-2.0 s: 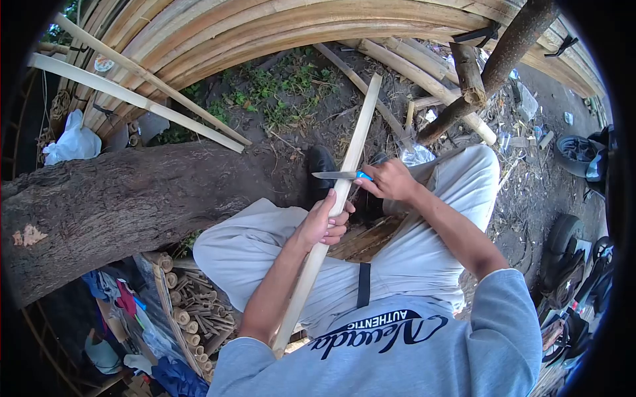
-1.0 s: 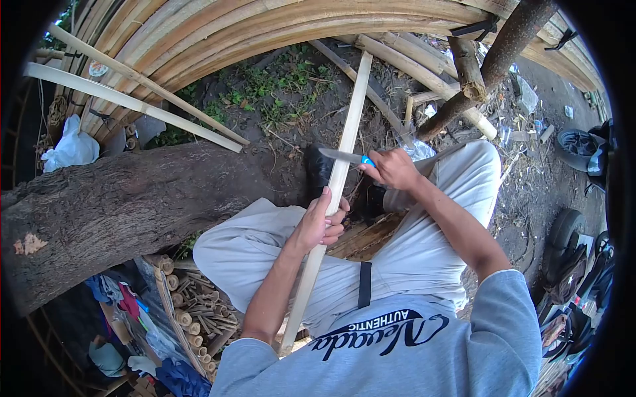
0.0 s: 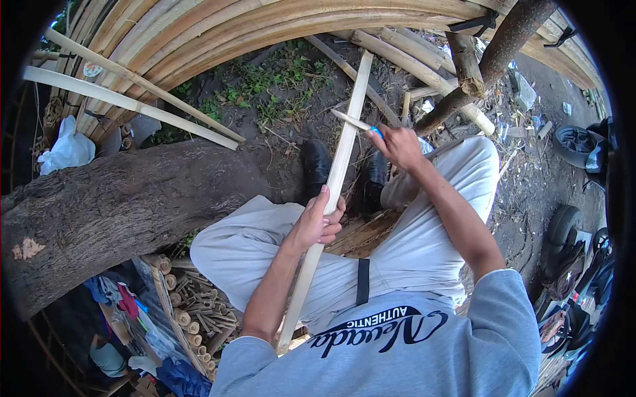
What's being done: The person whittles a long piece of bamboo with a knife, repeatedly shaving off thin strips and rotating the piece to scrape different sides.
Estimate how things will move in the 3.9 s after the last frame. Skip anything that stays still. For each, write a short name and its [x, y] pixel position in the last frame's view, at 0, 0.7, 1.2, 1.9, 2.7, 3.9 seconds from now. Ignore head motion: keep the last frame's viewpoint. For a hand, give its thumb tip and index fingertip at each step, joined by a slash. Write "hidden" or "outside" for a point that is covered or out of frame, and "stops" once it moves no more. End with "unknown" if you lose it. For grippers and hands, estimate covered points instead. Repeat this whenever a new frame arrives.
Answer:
long flat bamboo strip: [331, 197] [337, 196] [330, 195] [335, 191] [339, 190] [345, 204]
knife with blue handle: [367, 127] [344, 178] [347, 156] [354, 161] [344, 164] [394, 105]
left hand: [326, 184]/[344, 209] [331, 184]/[346, 210] [324, 182]/[342, 206] [328, 187]/[343, 211] [331, 188]/[347, 213] [337, 202]/[349, 227]
right hand: [365, 141]/[382, 144] [349, 182]/[366, 173] [352, 162]/[369, 161] [357, 167]/[372, 154] [347, 173]/[365, 160] [392, 108]/[407, 113]

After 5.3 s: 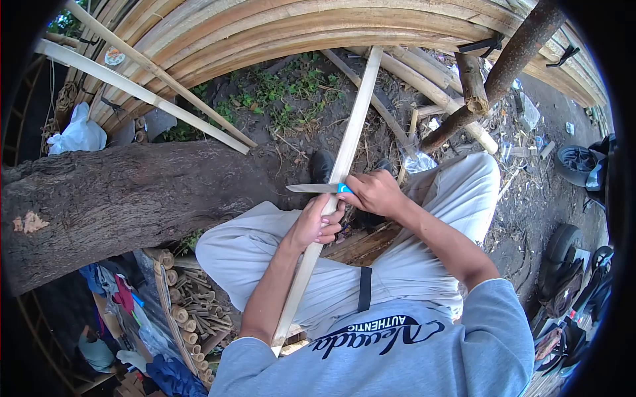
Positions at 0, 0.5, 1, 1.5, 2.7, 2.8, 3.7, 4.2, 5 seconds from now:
long flat bamboo strip: [333, 197] [330, 199] [339, 202] [329, 203] [328, 201] [333, 202] [333, 205] [340, 203] [334, 212]
knife with blue handle: [334, 188] [353, 149] [345, 189] [343, 170] [346, 182] [352, 173] [353, 180] [401, 116] [361, 140]
left hand: [327, 189]/[342, 209] [325, 182]/[341, 204] [333, 192]/[347, 210] [327, 179]/[343, 201] [328, 189]/[336, 208] [333, 193]/[337, 212] [335, 193]/[336, 206] [343, 190]/[345, 207] [340, 194]/[333, 209]
right hand: [340, 197]/[356, 187] [356, 159]/[373, 154] [350, 190]/[364, 181] [347, 177]/[361, 172] [351, 188]/[362, 179] [358, 174]/[371, 166] [358, 179]/[368, 168] [401, 118]/[400, 135] [359, 153]/[374, 152]

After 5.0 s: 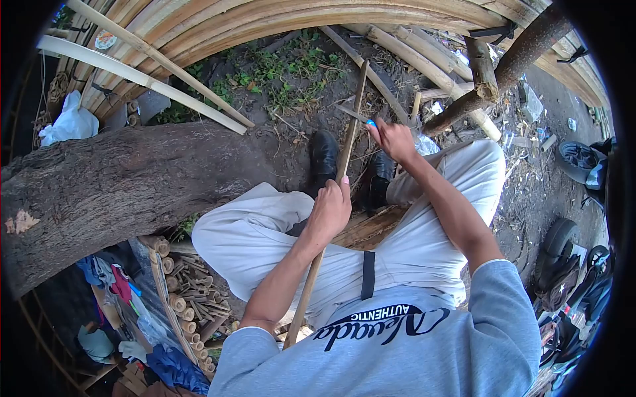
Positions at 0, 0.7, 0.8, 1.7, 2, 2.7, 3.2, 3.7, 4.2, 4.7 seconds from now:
long flat bamboo strip: [337, 195] [339, 194] [339, 193] [353, 207] [352, 199] [323, 189] [318, 190] [331, 197] [321, 181] [329, 192]
knife with blue handle: [366, 120] [382, 102] [380, 105] [411, 102] [425, 116] [336, 169] [340, 161] [356, 131] [337, 166] [367, 112]
left hand: [344, 176]/[336, 192] [347, 181]/[336, 196] [347, 180]/[337, 196] [361, 204]/[348, 220] [355, 199]/[347, 214] [333, 173]/[323, 187] [330, 173]/[318, 187] [341, 187]/[329, 200] [331, 168]/[321, 185] [336, 180]/[327, 195]
right hand: [363, 134]/[378, 134] [381, 111]/[392, 116] [379, 113]/[389, 119] [409, 106]/[418, 117] [424, 116]/[424, 126] [344, 174]/[356, 170] [348, 163]/[360, 165] [358, 143]/[372, 141] [346, 171]/[355, 176] [366, 124]/[377, 129]

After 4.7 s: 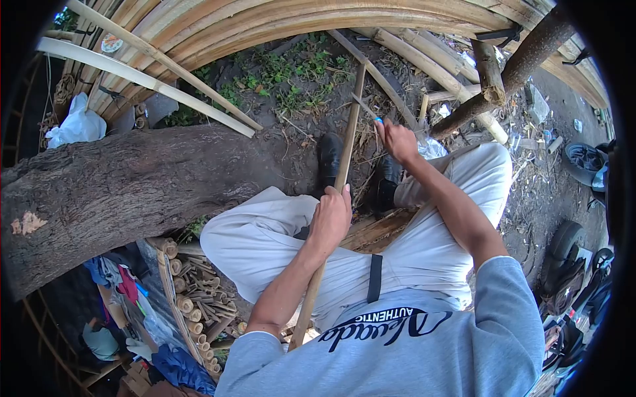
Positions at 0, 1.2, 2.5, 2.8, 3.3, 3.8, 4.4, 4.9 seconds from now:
long flat bamboo strip: [337, 197] [344, 196] [347, 198] [338, 189] [342, 192] [350, 201] [348, 191] [348, 197]
knife with blue handle: [375, 116] [378, 110] [373, 127] [348, 160] [353, 170] [371, 128] [360, 164] [375, 121]
left hand: [344, 185]/[335, 199] [338, 170]/[356, 195] [342, 175]/[356, 200] [317, 161]/[349, 187] [312, 170]/[349, 197] [340, 172]/[358, 202] [338, 177]/[351, 206] [343, 181]/[352, 208]
right hand: [374, 128]/[385, 133] [377, 121]/[389, 125] [375, 132]/[383, 139] [357, 166]/[365, 169] [358, 174]/[371, 167] [374, 130]/[378, 139] [364, 170]/[371, 158] [378, 130]/[389, 130]

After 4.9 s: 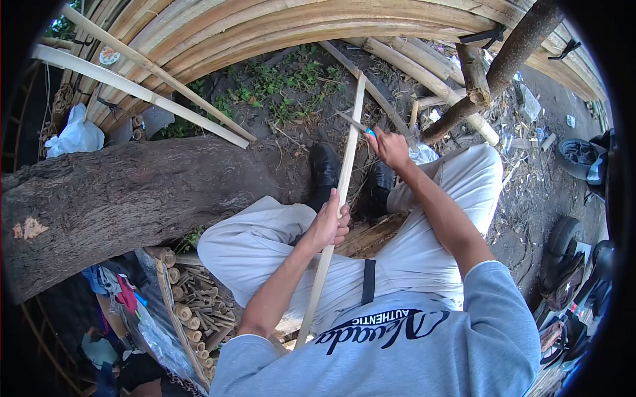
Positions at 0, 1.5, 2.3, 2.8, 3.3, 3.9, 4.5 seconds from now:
knife with blue handle: [365, 129] [398, 112] [375, 124] [383, 100] [338, 164] [345, 193] [368, 123]
left hand: [333, 188]/[343, 214] [347, 177]/[351, 193] [365, 203]/[369, 198] [357, 192]/[360, 197] [352, 191]/[336, 197] [356, 218]/[347, 207] [357, 216]/[346, 202]
right hand: [368, 137]/[379, 137] [400, 109]/[394, 117] [373, 122]/[372, 124] [389, 103]/[373, 116] [345, 172]/[361, 171] [350, 198]/[360, 184] [372, 131]/[381, 140]

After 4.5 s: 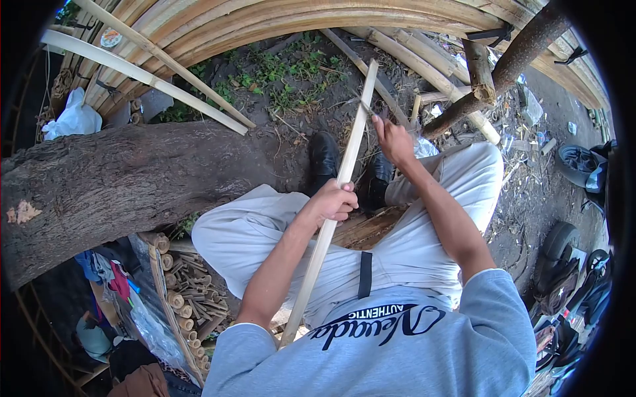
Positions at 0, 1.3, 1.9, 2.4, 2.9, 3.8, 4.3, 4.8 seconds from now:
long flat bamboo strip: [339, 195] [357, 187] [344, 181] [331, 180] [339, 180] [333, 177] [328, 175] [338, 178]
knife with blue handle: [371, 113] [378, 117] [378, 113] [342, 156] [348, 162] [338, 173] [341, 149] [348, 166]
left hand: [355, 205]/[345, 191] [359, 177]/[367, 184] [353, 176]/[358, 187] [346, 172]/[351, 177] [347, 181]/[350, 194] [343, 176]/[343, 187] [337, 172]/[341, 185] [346, 179]/[347, 192]
right hand: [374, 121]/[383, 131] [367, 126]/[366, 141] [383, 117]/[382, 139] [349, 162]/[363, 165] [353, 166]/[368, 157] [345, 179]/[363, 171] [348, 150]/[364, 152] [351, 174]/[367, 161]

